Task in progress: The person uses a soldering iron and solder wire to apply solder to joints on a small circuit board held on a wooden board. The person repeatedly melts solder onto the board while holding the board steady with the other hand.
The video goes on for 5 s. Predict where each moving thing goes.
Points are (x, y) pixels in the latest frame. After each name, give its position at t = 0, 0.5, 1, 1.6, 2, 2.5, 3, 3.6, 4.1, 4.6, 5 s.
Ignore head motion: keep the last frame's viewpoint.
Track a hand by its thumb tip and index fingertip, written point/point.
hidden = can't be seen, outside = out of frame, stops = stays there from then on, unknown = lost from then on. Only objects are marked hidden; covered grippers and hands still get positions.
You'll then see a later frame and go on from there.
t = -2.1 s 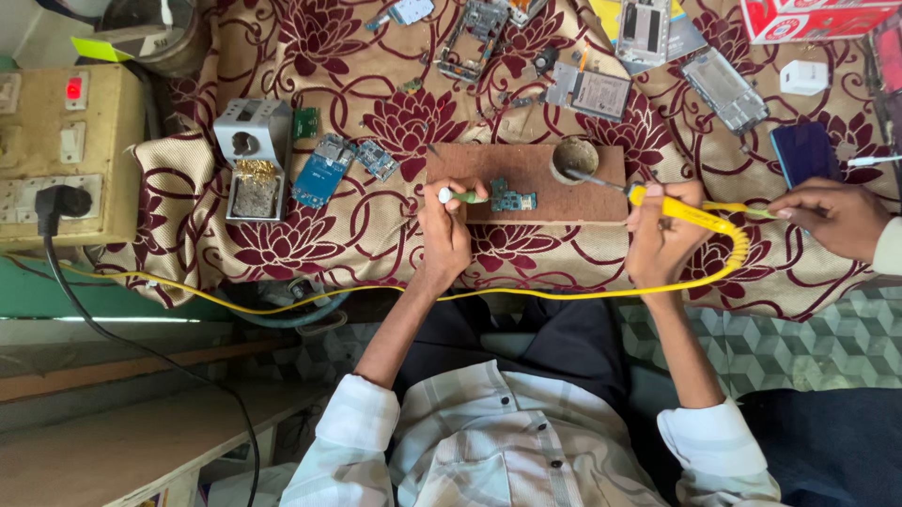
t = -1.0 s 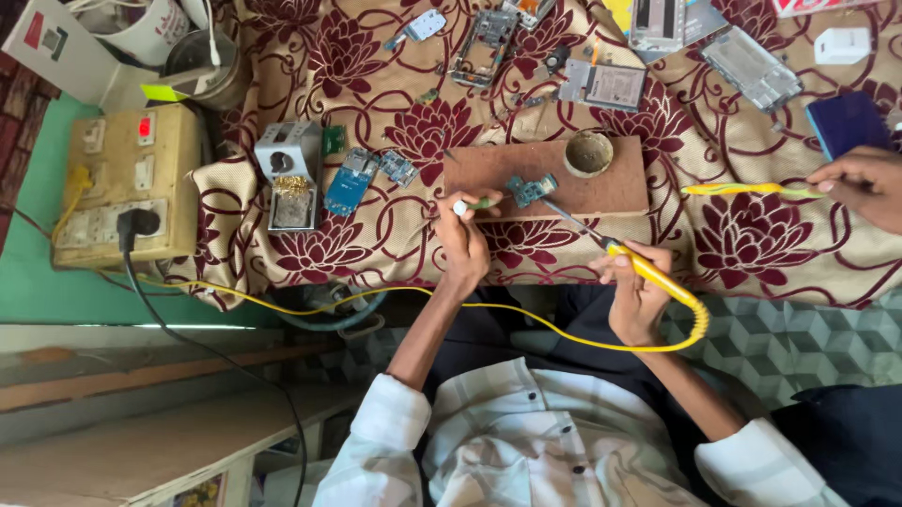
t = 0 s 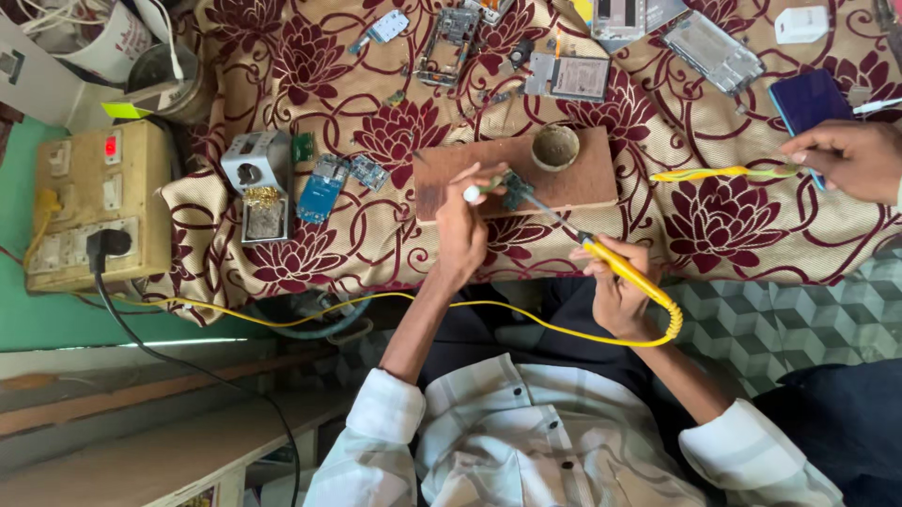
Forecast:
yellow soldering iron: (599, 249) (591, 261) (597, 254) (604, 251) (602, 257) (630, 226) (624, 216) stops
green screwdriver with white cap: (486, 189) (464, 195) (474, 199) (475, 211) (465, 206) stops
left hand: (470, 203)/(485, 181) (448, 206)/(460, 189) (464, 199)/(469, 196) (472, 205)/(474, 204) (457, 202)/(466, 197) (467, 209)/(474, 201) (461, 208)/(468, 201) (452, 207)/(460, 198) (457, 209)/(464, 202) stops
right hand: (597, 262)/(605, 240) (586, 268)/(596, 253) (596, 269)/(604, 247) (604, 262)/(612, 242) (602, 258)/(603, 247) (644, 233)/(637, 220) (637, 212)/(624, 208) (653, 209)/(637, 210) stops

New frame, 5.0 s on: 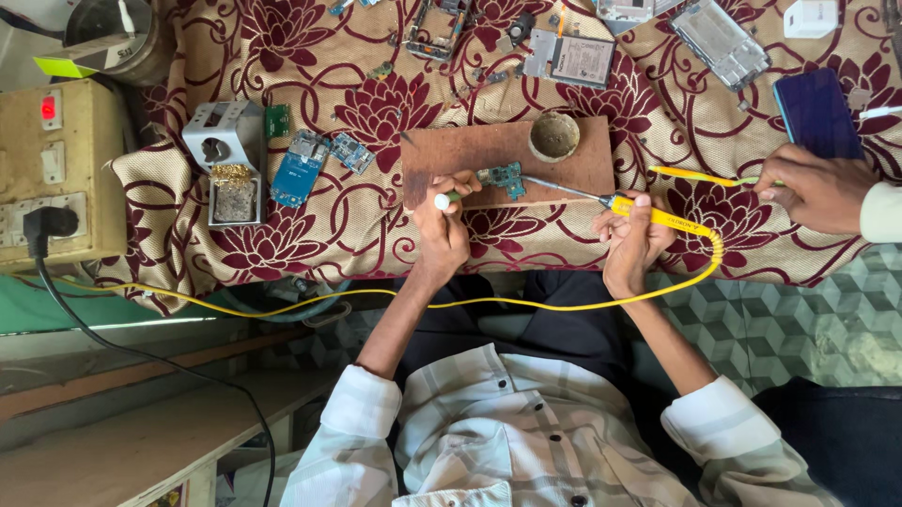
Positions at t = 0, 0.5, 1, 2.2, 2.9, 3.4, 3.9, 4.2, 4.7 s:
yellow soldering iron: (623, 207) (622, 204) (622, 207) (620, 203) (620, 200) (616, 200) (610, 202) (607, 202) (590, 175)
right hand: (646, 198)/(623, 197) (644, 199)/(623, 198) (645, 199)/(622, 199) (638, 198)/(618, 195) (642, 199)/(622, 190) (637, 198)/(628, 192) (627, 198)/(618, 196) (619, 192)/(620, 201) (583, 163)/(595, 178)

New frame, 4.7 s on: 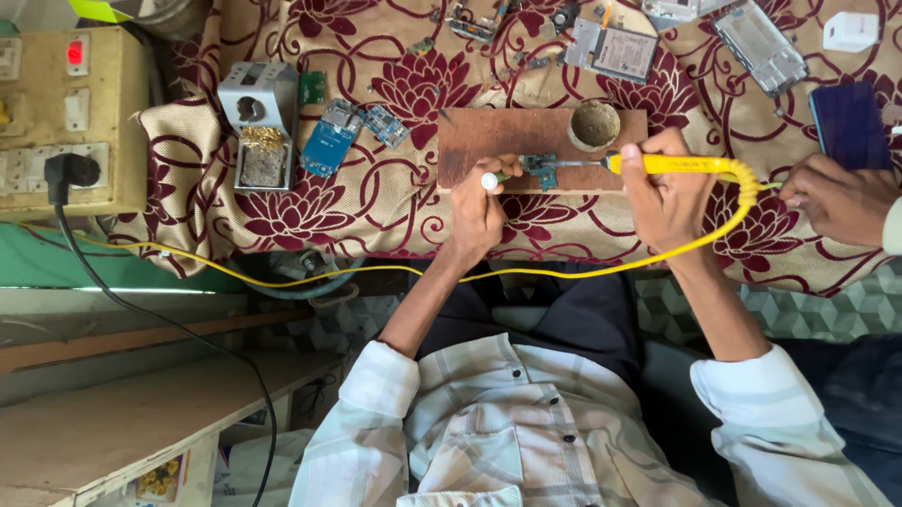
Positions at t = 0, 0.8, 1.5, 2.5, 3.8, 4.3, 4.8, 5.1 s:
yellow soldering iron: (634, 165) (616, 129) (669, 156) (648, 189) (642, 190) (624, 167) (623, 162) (616, 130)
green screwdriver with white cap: (502, 176) (487, 163) (489, 163) (492, 160) (492, 162) (482, 156) stops
left hand: (489, 186)/(504, 166) (480, 163)/(491, 160) (480, 161)/(491, 158) (480, 158)/(495, 155) (482, 159)/(496, 156) (467, 160)/(487, 148) (477, 174)/(489, 153) (477, 178)/(489, 156)
right hand: (629, 152)/(638, 168) (612, 114)/(622, 139) (669, 140)/(667, 155) (666, 186)/(648, 177) (652, 180)/(644, 190) (611, 155)/(624, 177) (610, 143)/(625, 169) (599, 123)/(620, 154)

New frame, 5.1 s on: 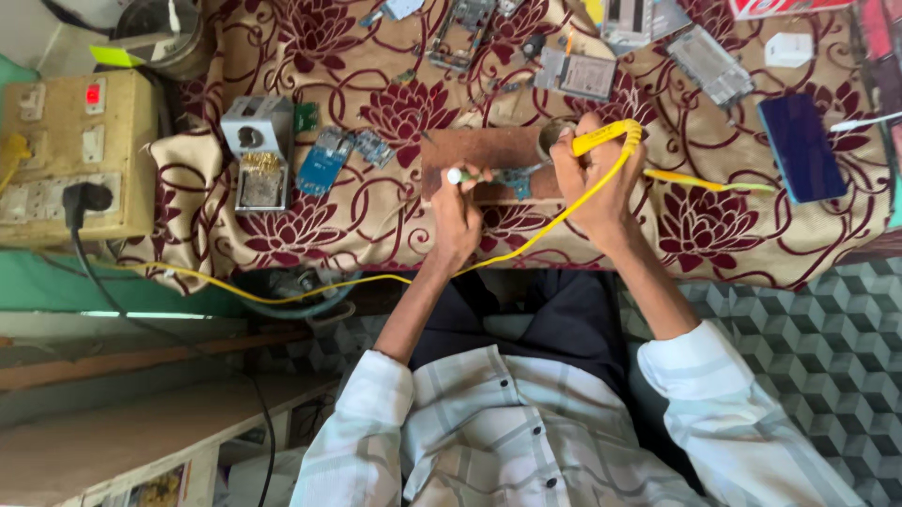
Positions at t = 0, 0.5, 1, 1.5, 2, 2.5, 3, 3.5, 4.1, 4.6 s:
yellow soldering iron: (578, 145) (580, 164) (651, 165) (639, 169) (609, 226) (602, 234) stops
right hand: (563, 140)/(584, 166) (574, 148)/(586, 175) (660, 150)/(660, 170) (648, 155)/(644, 167) (608, 232)/(618, 219) (598, 239)/(607, 227) stops

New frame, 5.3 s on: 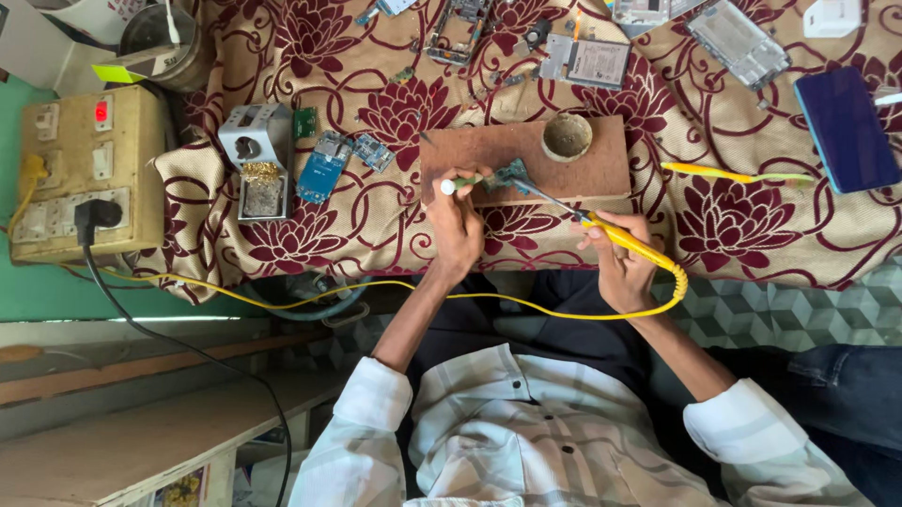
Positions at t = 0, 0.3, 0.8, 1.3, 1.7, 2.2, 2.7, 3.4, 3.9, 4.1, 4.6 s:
yellow soldering iron: (599, 227) (609, 237) (605, 238) (667, 205) (659, 190) (650, 182) (610, 216) (613, 217) (608, 218) (606, 219) (604, 226)
right hand: (596, 230)/(602, 219) (611, 237)/(616, 226) (604, 238)/(608, 227) (662, 218)/(675, 205) (665, 186)/(674, 176) (644, 181)/(647, 170) (621, 219)/(613, 205) (624, 220)/(615, 205) (615, 218)/(613, 209) stops

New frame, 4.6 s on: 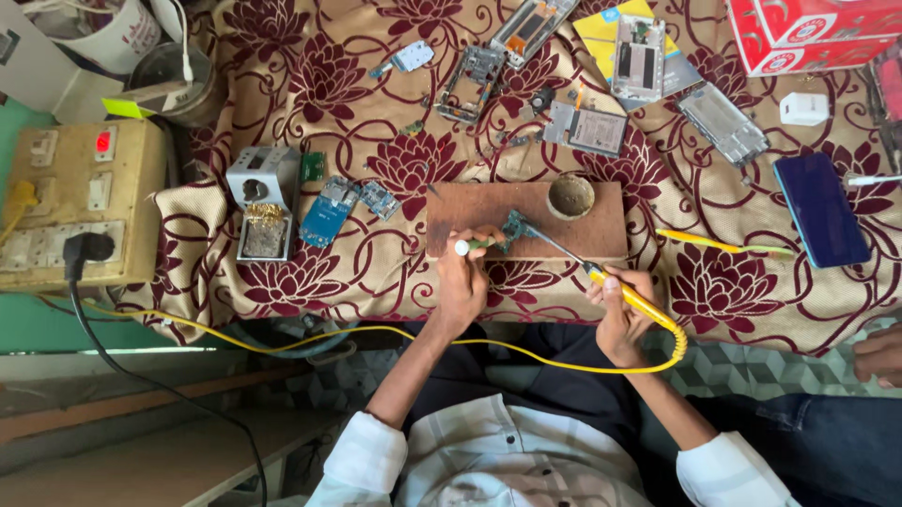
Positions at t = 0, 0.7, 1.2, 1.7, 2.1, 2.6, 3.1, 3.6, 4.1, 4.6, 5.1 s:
yellow soldering iron: (603, 280) (587, 268) (572, 227) (588, 236) (633, 241) (656, 239) (631, 250) (615, 297) (595, 285) (592, 305) (602, 303)
green screwdriver with white cap: (478, 244) (478, 241) (479, 241) (477, 242) (476, 240) (478, 242) (477, 241) (462, 240) (472, 237) (470, 221) (459, 222)
left hand: (473, 249)/(479, 233) (473, 248)/(480, 236) (473, 248)/(482, 235) (472, 247)/(480, 233) (471, 247)/(478, 233) (472, 248)/(481, 235) (471, 246)/(479, 235) (459, 237)/(466, 231) (464, 250)/(472, 231) (461, 247)/(464, 212) (456, 245)/(459, 216)
right hand: (613, 277)/(609, 269) (584, 263)/(590, 272) (562, 212)/(575, 228) (584, 217)/(596, 238) (639, 238)/(642, 235) (671, 230)/(665, 241) (639, 235)/(640, 252) (617, 300)/(621, 283) (599, 288)/(601, 274) (592, 314)/(599, 294) (598, 307)/(605, 293)

